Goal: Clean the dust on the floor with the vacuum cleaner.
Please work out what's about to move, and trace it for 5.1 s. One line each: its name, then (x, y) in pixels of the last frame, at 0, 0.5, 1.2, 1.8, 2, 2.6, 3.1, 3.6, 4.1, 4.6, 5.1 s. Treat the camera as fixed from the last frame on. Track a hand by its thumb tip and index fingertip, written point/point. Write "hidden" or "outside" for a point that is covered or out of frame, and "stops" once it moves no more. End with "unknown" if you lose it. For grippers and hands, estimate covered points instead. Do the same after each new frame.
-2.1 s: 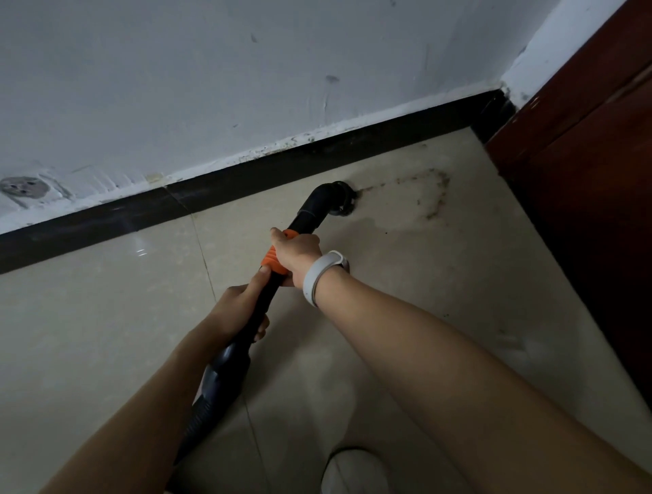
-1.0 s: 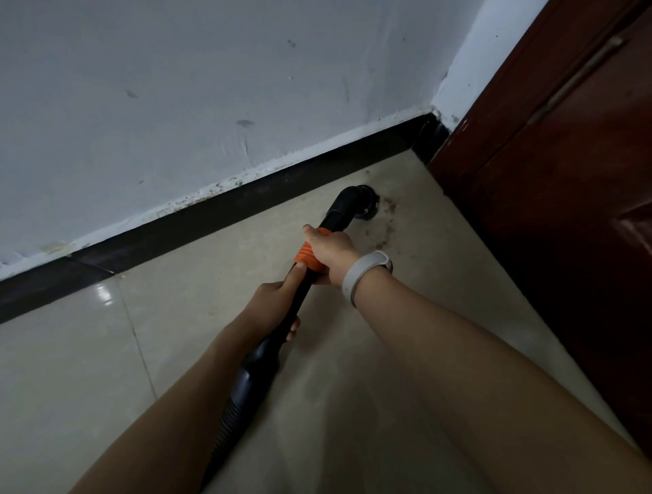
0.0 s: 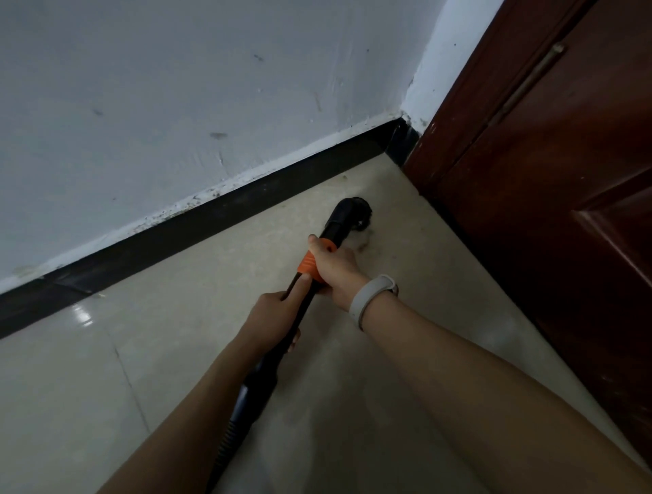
black vacuum hose with orange collar and brush nozzle: (312, 265) (129, 391) (94, 420) (167, 363) (191, 365) (258, 343) (257, 326) (325, 350) (297, 311) (333, 323) (322, 291)
left hand: (311, 273)/(312, 306) (117, 413)/(113, 468) (81, 443)/outside (152, 378)/(160, 431) (178, 378)/(180, 432) (249, 354)/(251, 395) (246, 335)/(250, 380) (317, 358)/(312, 399) (289, 320)/(284, 367) (329, 334)/(323, 372) (322, 302)/(312, 343)
right hand: (309, 235)/(316, 251) (105, 354)/(138, 364) (78, 382)/(117, 382) (153, 327)/(187, 334) (182, 325)/(210, 337) (260, 306)/(274, 321) (250, 288)/(267, 304) (325, 314)/(329, 335) (298, 276)/(297, 294) (332, 288)/(332, 307) (318, 259)/(318, 277)

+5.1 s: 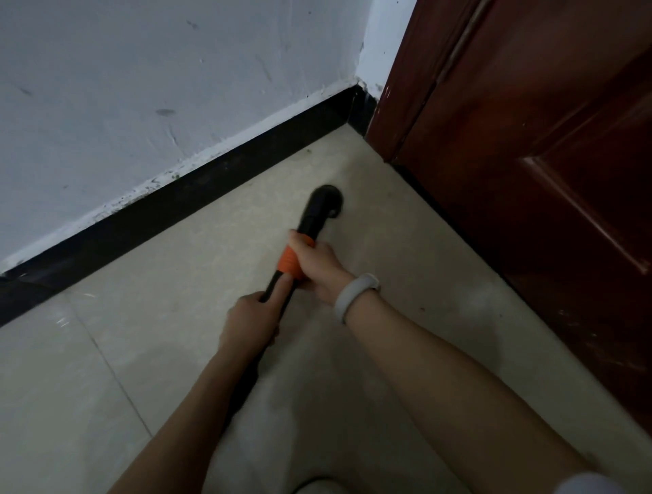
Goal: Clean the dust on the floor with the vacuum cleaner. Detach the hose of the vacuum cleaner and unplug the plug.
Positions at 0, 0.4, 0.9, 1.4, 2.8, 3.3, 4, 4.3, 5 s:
black vacuum hose with orange collar and brush nozzle: (291, 261) (301, 263) (348, 250) (265, 352) (113, 382) hidden hidden hidden hidden
left hand: (291, 270)/(287, 310) (300, 274)/(295, 315) (350, 257)/(341, 302) (257, 360)/(243, 404) (74, 404)/(90, 477) unknown
right hand: (286, 231)/(288, 249) (296, 236)/(297, 255) (345, 223)/(344, 243) (282, 316)/(270, 335) (109, 345)/(124, 368) unknown

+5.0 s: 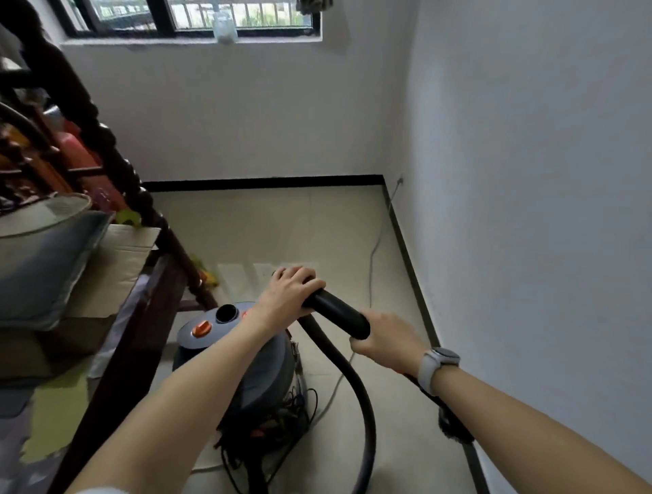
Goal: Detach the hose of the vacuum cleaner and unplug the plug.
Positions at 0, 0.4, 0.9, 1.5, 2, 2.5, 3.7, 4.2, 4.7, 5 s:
black vacuum hose with orange collar and brush nozzle: (341, 314) (222, 260) (200, 385) (236, 371) (230, 370) (224, 385) (225, 449) outside (307, 469) (304, 475)
left hand: (306, 315)/(318, 291) (195, 258)/(204, 237) (169, 403)/(176, 386) (201, 385)/(204, 368) (208, 386)/(205, 366) (201, 400)/(200, 379) (174, 474)/(179, 441) outside (219, 487)/(218, 466) outside
right hand: (350, 337)/(355, 330) (229, 268)/(238, 262) (202, 386)/(210, 374) (247, 313)/(255, 316) (222, 304)/(234, 304) (203, 322)/(208, 327) (255, 439)/(251, 430) outside/(268, 484) (346, 455)/(339, 447) (339, 421)/(326, 413)

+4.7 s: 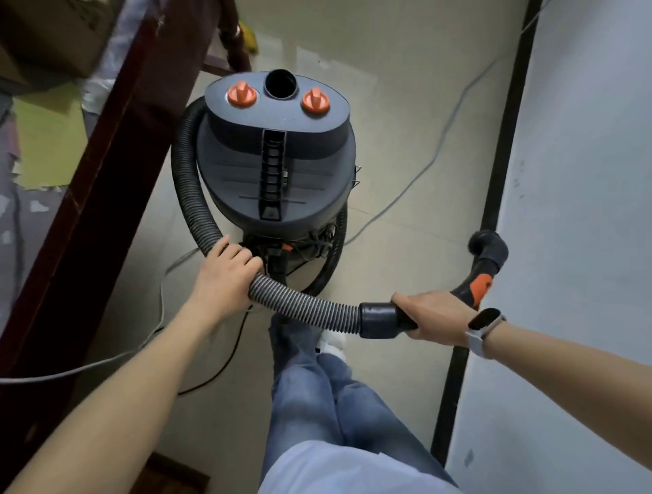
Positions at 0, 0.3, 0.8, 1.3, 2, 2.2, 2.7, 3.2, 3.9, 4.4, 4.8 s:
black vacuum hose with orange collar and brush nozzle: (351, 319) (347, 324) (330, 299) (317, 258) (303, 252) (306, 242) (315, 202) (316, 184) (355, 184) (362, 189) (372, 182)
left hand: (247, 298)/(248, 278) (275, 331)/(265, 324) (311, 309)/(292, 286) (248, 290)/(228, 274) (289, 252)/(268, 249) (304, 241)/(285, 239) (311, 199)/(294, 200) (306, 206)/(293, 176) (340, 172)/(333, 135) (336, 170)/(331, 135) (339, 167)/(331, 135)
right hand: (402, 323)/(395, 311) (399, 283)/(384, 268) (353, 300)/(353, 283) (351, 255)/(353, 234) (306, 256)/(299, 239) (322, 240)/(314, 224) (333, 200)/(328, 185) (337, 195)/(333, 173) (382, 170)/(385, 181) (369, 161)/(374, 166) (382, 145)/(380, 146)

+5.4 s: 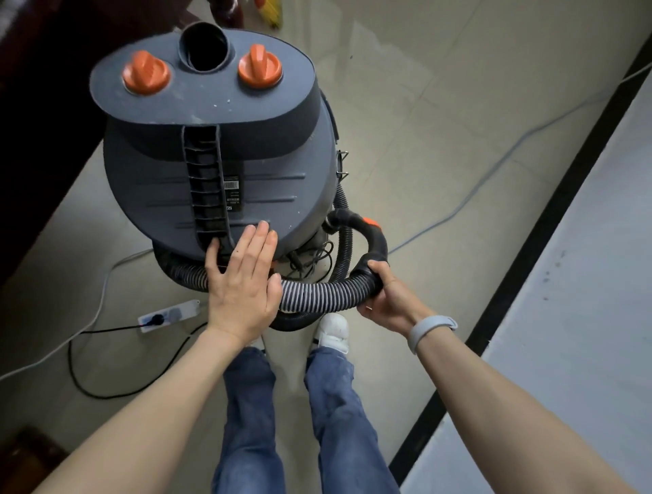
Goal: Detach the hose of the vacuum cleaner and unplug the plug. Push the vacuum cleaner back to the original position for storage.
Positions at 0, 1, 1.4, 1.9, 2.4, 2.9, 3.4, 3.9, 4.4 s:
black vacuum hose with orange collar and brush nozzle: (334, 295) (255, 253) stops
black power plug with cord: (157, 320) (157, 320) (157, 320) (157, 320) (141, 317) outside outside hidden hidden
left hand: (273, 271)/(267, 227) (151, 372)/(161, 329) (59, 408)/(60, 382) (153, 329)/(150, 325) (132, 319)/(133, 313) outside outside unknown
right hand: (362, 265)/(359, 272) (249, 338)/(262, 313) (120, 386)/(124, 356) (167, 326)/(165, 306) (167, 329)/(166, 307) (30, 446)/(27, 405) outside unknown

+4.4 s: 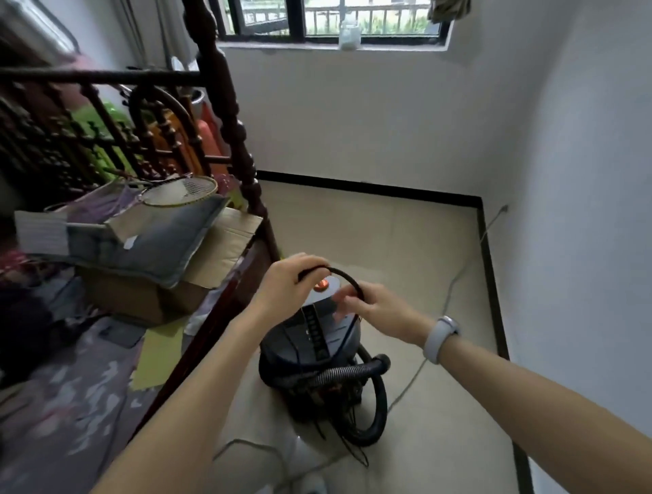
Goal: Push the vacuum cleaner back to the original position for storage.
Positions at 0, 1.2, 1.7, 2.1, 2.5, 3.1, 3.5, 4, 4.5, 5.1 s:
grey canister vacuum cleaner with orange knobs: (311, 341) (311, 341) (311, 341) (311, 341) (311, 341) (311, 341) (311, 341) (309, 323) (309, 310) (337, 268)
black power plug with cord: (346, 280) (376, 315) (408, 377) (408, 391) (369, 391) (233, 348) hidden hidden hidden hidden
left hand: (323, 269)/(326, 263) (304, 216)/(305, 209) (359, 296)/(357, 291) (362, 347)/(360, 346) (333, 376)/(342, 381) (285, 362)/(289, 362) (275, 377)/(271, 378) (294, 354)/(264, 336) (294, 342)/(266, 318) (324, 287)/(300, 266)
right hand: (344, 304)/(332, 301) (387, 262)/(390, 270) (407, 353)/(407, 362) (378, 391)/(372, 388) (357, 416)/(347, 419) (339, 372)/(329, 365) (354, 377)/(345, 368) (306, 339)/(321, 314) (308, 318)/(320, 300) (337, 271)/(350, 259)

